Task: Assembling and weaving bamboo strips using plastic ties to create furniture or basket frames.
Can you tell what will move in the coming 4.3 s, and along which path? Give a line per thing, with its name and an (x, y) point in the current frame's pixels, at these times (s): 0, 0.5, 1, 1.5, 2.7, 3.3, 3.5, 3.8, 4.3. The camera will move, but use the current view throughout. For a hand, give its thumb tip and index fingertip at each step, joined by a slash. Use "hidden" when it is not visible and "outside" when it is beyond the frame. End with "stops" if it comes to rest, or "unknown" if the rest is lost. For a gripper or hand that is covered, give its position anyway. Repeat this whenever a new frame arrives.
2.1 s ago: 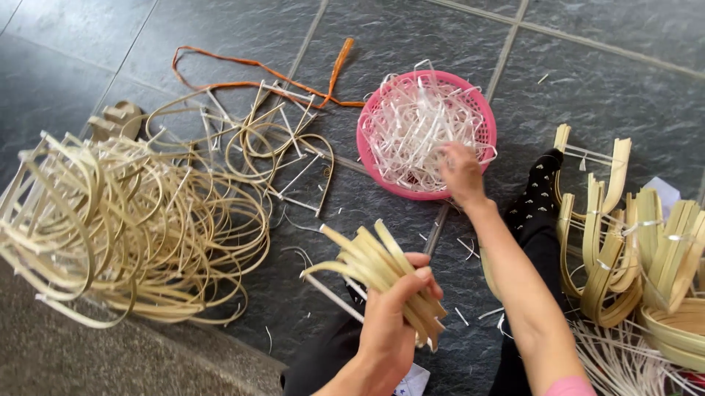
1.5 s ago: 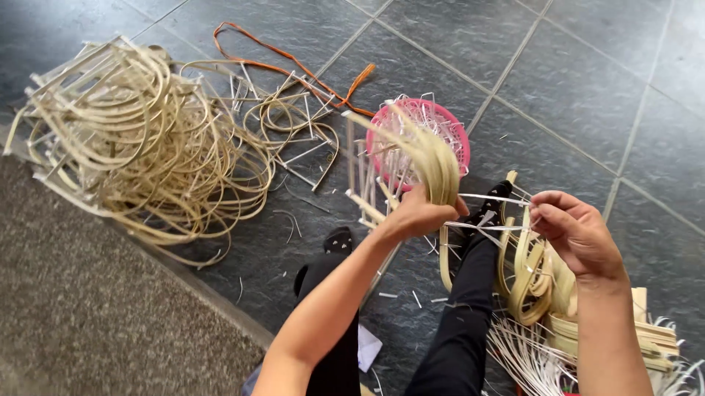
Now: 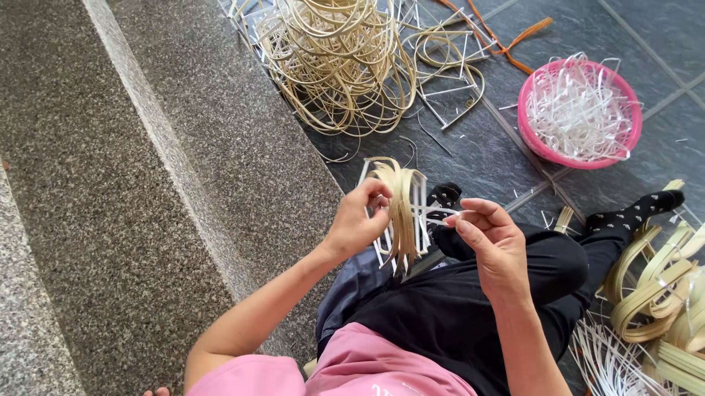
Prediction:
bundle of U-shaped bamboo frames with white crossbars: (399, 211) (376, 183) (403, 214) (389, 208) (403, 194) (402, 203) (419, 195) (503, 249) (543, 275)
thin white plastic tie: (438, 215) (416, 203) (417, 223) (424, 225) (439, 256) (428, 244) (435, 262) (477, 292) (450, 319)
left hand: (390, 213)/(387, 196) (380, 188)/(386, 180) (407, 219)/(428, 199) (411, 226)/(427, 183) (429, 273)/(449, 223) (429, 260)/(448, 244) (431, 263)/(451, 239) (468, 345)/(470, 339) (452, 365)/(454, 357)
right hand: (462, 224)/(465, 204) (437, 219)/(441, 203) (424, 221)/(429, 207) (423, 230)/(431, 212) (491, 235)/(482, 248) (477, 251)/(467, 261) (495, 288)/(484, 297) (482, 249)/(468, 250) (438, 274)/(435, 286)

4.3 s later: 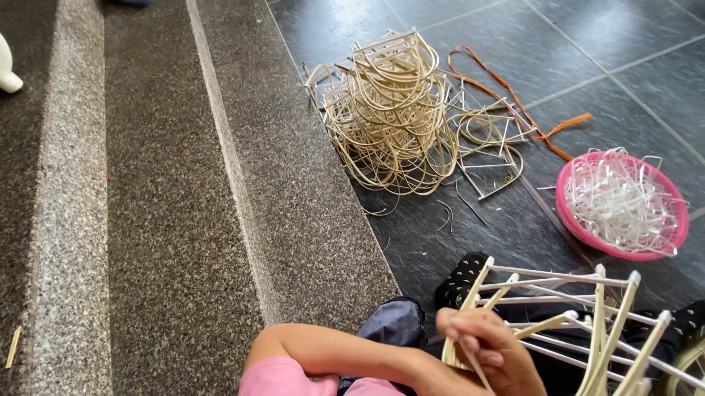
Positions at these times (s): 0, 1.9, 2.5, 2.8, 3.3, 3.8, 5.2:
bundle of U-shaped bamboo frames with white crossbars: (573, 335) (348, 218) hidden hidden hidden hidden (375, 224)
pink basket of white ties: (621, 205) (621, 205) (621, 205) (621, 205) (601, 220) (616, 231) (616, 231)
bunch of curved bamboo strips: (605, 308) (605, 308) (605, 308) (605, 308) outside outside (493, 369)
left hand: outside (381, 234)/(362, 212) (561, 256)/(563, 230) (569, 265)/(585, 237) (548, 256)/(560, 244) (612, 280)/(619, 264) (495, 353)/(502, 354)

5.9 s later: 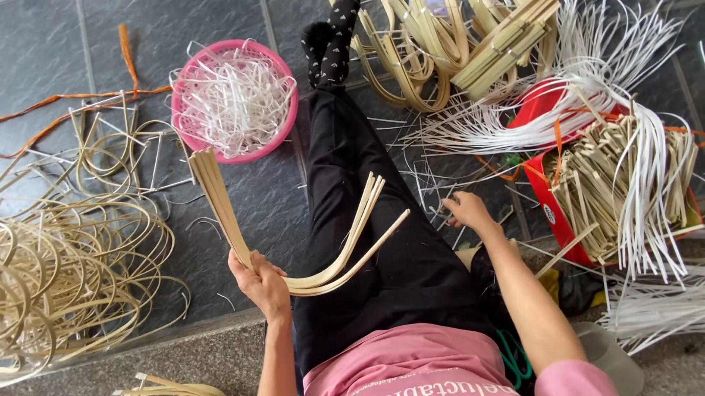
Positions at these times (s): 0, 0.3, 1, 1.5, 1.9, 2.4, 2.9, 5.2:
bunch of curved bamboo strips: (297, 280) (333, 269) (359, 296) (370, 283) (346, 293) (348, 289) (369, 248) (382, 257)
short white plastic tie piece: hidden hidden hidden hidden hidden (473, 190) (482, 119) hidden
left hand: (256, 252)/(246, 241) (285, 242)/(271, 231) (301, 247)/(264, 220) (251, 246)/(266, 252) (291, 242)/(295, 242) (311, 247)/(300, 243) (320, 231)/(294, 218) (386, 252)/(388, 243)
right hand: (443, 201)/(448, 197) (441, 258)/(435, 193) (431, 220)/(428, 238) (484, 193)/(485, 222) (479, 173)/(469, 174) (452, 211)/(462, 205) (475, 154)/(478, 152) outside

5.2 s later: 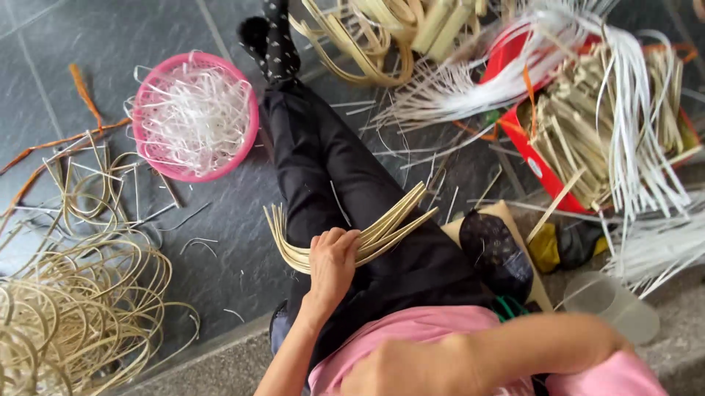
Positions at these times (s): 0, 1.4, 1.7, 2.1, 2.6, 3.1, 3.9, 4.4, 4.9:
bunch of curved bamboo strips: (352, 244) (313, 175) stops
single curved bamboo strip: hidden (295, 249) (243, 264) (244, 283) (240, 298) (252, 313) (249, 312) (238, 284) (218, 266)
short straight bamboo stick: hidden hidden hidden hidden (583, 154) (306, 234) (302, 254) (286, 249) hidden
left hand: (355, 238)/(356, 229) (358, 280)/(356, 252) (337, 280)/(343, 257) (333, 285)/(336, 265) (311, 281)/(309, 260) (325, 297)/(320, 276) (329, 303)/(318, 290) (329, 301)/(315, 283) (304, 304)/(293, 299)
right hand: outside (410, 251)/(401, 249) (504, 173)/(499, 168) (537, 170)/(542, 167) (632, 148)/(615, 147) (353, 262)/(339, 253) (335, 302)/(328, 286) (332, 301)/(331, 289) (351, 287)/(347, 268)

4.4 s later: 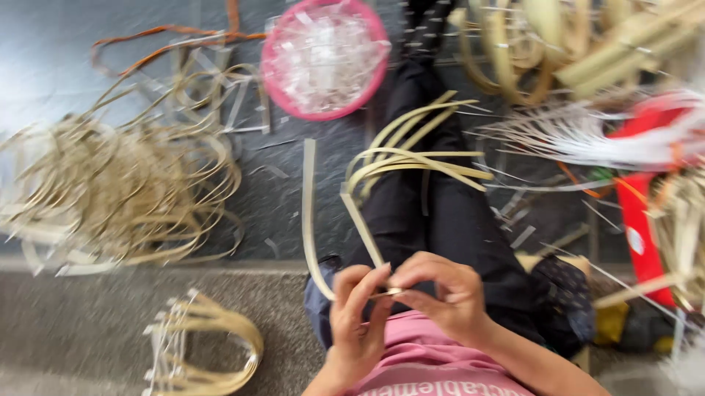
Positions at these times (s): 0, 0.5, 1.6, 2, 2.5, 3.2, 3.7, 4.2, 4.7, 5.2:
single curved bamboo strip: (311, 253) (284, 229) (278, 245) (288, 246) (316, 278) (314, 286) (312, 289) (312, 289) (284, 277) (294, 274)
short straight bamboo stick: (363, 233) hidden (330, 274) hidden hidden hidden hidden hidden hidden hidden
long white plastic strip: hidden hidden (694, 262) (666, 204) (560, 257) (542, 253) (539, 253) (542, 252) (545, 246) (552, 249)
left hand: (389, 296)/(384, 275) (350, 289)/(340, 281) (341, 273)/(339, 261) (358, 274)/(357, 259) (394, 286)/(398, 274) (400, 291)/(403, 277) (402, 292)/(405, 279) (404, 291)/(407, 277) (411, 294)/(421, 282) (419, 305)/(418, 297)
right hand: (398, 297)/(400, 285) (421, 289)/(422, 270) (672, 291)/(675, 297) (633, 249)/(633, 237) (432, 283)/(419, 275) (423, 282)/(421, 277) (419, 286)/(418, 280) (423, 283)/(421, 276) (425, 287)/(428, 275) (436, 297)/(432, 284)

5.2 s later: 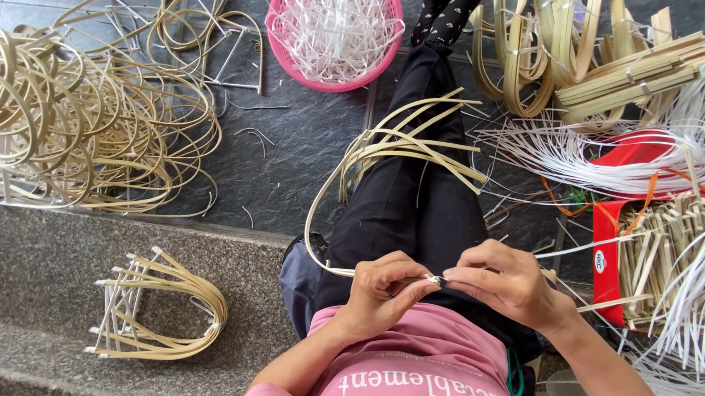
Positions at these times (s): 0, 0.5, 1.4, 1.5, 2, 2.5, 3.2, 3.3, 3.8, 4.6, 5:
single curved bamboo strip: (308, 236) (295, 239) (274, 220) (270, 231) (240, 233) (273, 224) (264, 218) (271, 230) (337, 229) (407, 157) (412, 153)
short straight bamboo stick: hidden hidden hidden hidden hidden hidden hidden hidden hidden (447, 194) (427, 178)
long white plastic strip: (578, 249) (541, 269) (540, 272) (541, 274) (520, 285) (533, 293) (528, 303) (532, 299) (524, 227) (518, 204) (498, 220)
left hand: (433, 286)/(432, 278) (420, 268)/(427, 259) (414, 300)/(419, 289) (414, 300)/(418, 289) (406, 262)/(405, 249) (415, 275)/(419, 262) (425, 280)/(424, 259) (428, 287)/(429, 269) (396, 314)/(393, 292) (362, 215)/(364, 206) (370, 224)/(368, 211)
right hand: (450, 281)/(450, 268) (430, 273)/(444, 285) (424, 227)/(424, 251) (434, 225)/(431, 251) (420, 293)/(409, 298) (432, 262)/(432, 278) (431, 275)/(426, 289) (426, 282)/(418, 286) (356, 267)/(347, 253) (596, 212)/(589, 202) (601, 231)/(611, 219)

